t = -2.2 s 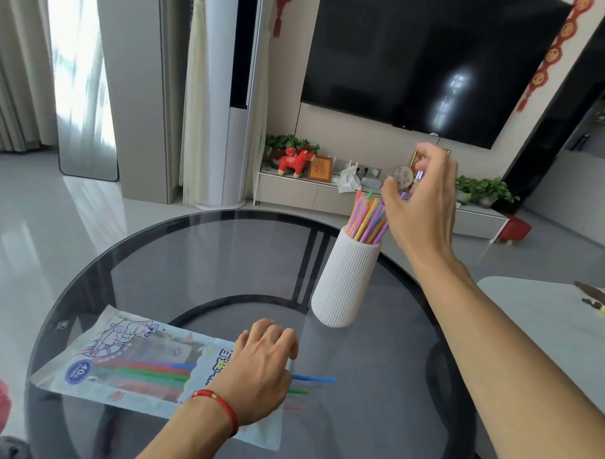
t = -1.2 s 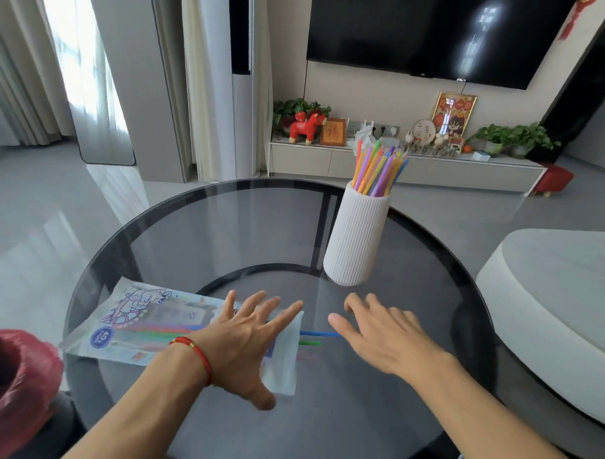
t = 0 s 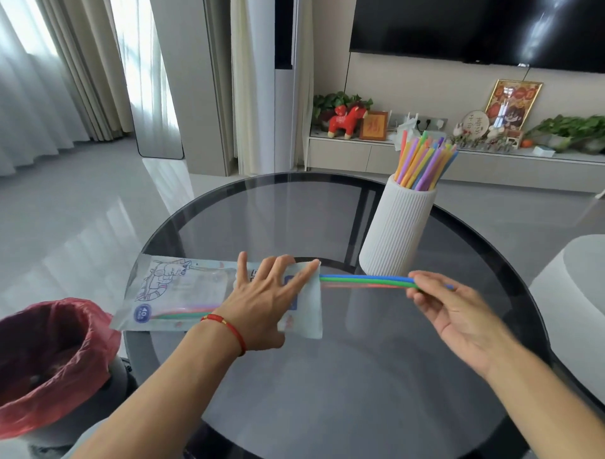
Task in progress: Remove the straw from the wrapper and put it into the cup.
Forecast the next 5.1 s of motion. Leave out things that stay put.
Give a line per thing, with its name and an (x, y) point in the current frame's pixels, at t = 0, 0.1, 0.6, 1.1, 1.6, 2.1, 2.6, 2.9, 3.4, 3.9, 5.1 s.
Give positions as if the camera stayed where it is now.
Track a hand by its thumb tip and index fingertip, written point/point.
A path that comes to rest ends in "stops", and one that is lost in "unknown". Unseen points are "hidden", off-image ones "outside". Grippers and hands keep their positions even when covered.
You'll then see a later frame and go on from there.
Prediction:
plastic straw wrapper: (222, 296) (225, 304) (222, 315) (223, 312) (223, 312) (223, 312) (223, 312) (223, 312) (223, 312) (223, 312) (235, 230)
bunch of blue, green and pink straws: (331, 282) (368, 282) (426, 283) (420, 254) (541, 208) (508, 110) (470, 113) (428, 155) (420, 163) (413, 160) (415, 167)
bunch of purple, red and teal straws: (194, 313) (200, 318) (203, 326) (212, 322) (212, 322) (212, 322) (212, 322) (212, 322) (212, 322) (212, 322) (233, 264)
left hand: (287, 331)/(313, 256) (324, 342)/(320, 261) (352, 319)/(337, 313) (344, 320)/(341, 298) (344, 303)/(345, 288) (344, 302)/(345, 286) (344, 302)/(347, 285) (343, 302)/(346, 285) (344, 301)/(348, 283) (341, 304)/(344, 279) (312, 277)/(359, 246)
right hand: (419, 279)/(411, 275) (440, 269)/(434, 267) (383, 276)/(374, 292) (383, 264)/(390, 294) (484, 183)/(457, 202) (440, 134)/(435, 172) (443, 113)/(455, 145) (451, 99)/(478, 80) (451, 126)/(454, 72) (408, 157)/(417, 124) (336, 285)/(311, 298)

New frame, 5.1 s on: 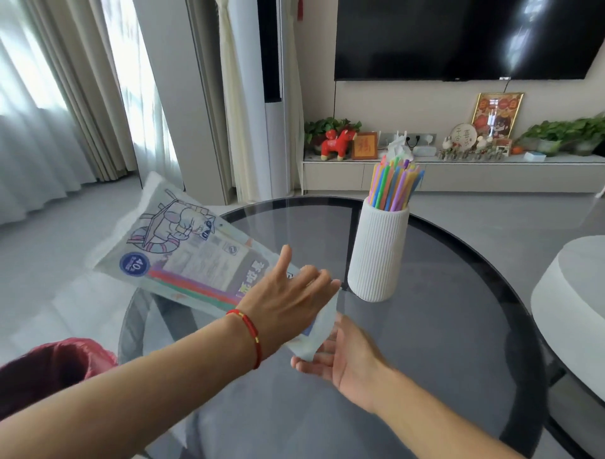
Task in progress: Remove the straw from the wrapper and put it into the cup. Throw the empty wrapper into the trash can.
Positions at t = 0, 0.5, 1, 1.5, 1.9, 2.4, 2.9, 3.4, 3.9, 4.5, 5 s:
plastic straw wrapper: (217, 263) (212, 235) (227, 320) (218, 328) (218, 328) (218, 328) (218, 328) (218, 328) (218, 328) (218, 328) (200, 335)
bunch of purple, red and teal straws: (217, 296) (255, 284) (374, 282) (420, 290) (431, 279) (473, 261) (510, 140) (437, 149) (415, 171) (401, 197) (400, 195)
left hand: (296, 303)/(338, 270) (287, 269)/(327, 248) (280, 358)/(306, 273) (391, 318)/(392, 337) (410, 327)/(413, 339) (432, 173)/(403, 140) (411, 169)/(415, 174) (418, 171)/(420, 171) (417, 173)/(405, 155) (360, 236)/(346, 205) (161, 353)/(176, 345)
right hand: (322, 308)/(299, 324) (324, 315)/(323, 310) (411, 265)/(408, 268) (443, 254)/(438, 259) (411, 281)/(410, 285) (458, 253)/(452, 258) (491, 136)/(482, 149) (428, 136)/(435, 144) (424, 158)/(449, 97) (402, 178)/(391, 164) (246, 349)/(279, 305)

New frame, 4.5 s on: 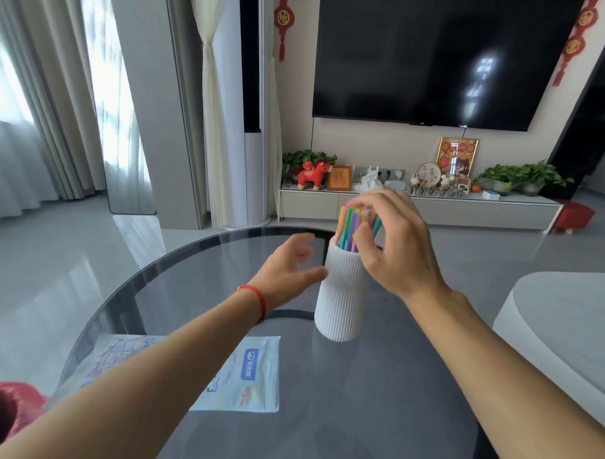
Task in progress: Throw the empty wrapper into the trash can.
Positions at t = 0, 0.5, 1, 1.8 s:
plastic straw wrapper: (170, 373) (151, 381) outside outside
left hand: (326, 273)/(314, 241) (103, 404)/(122, 393) outside outside
right hand: (364, 221)/(355, 207) (203, 394)/(244, 342) outside/(25, 430) (91, 438)/(88, 443)

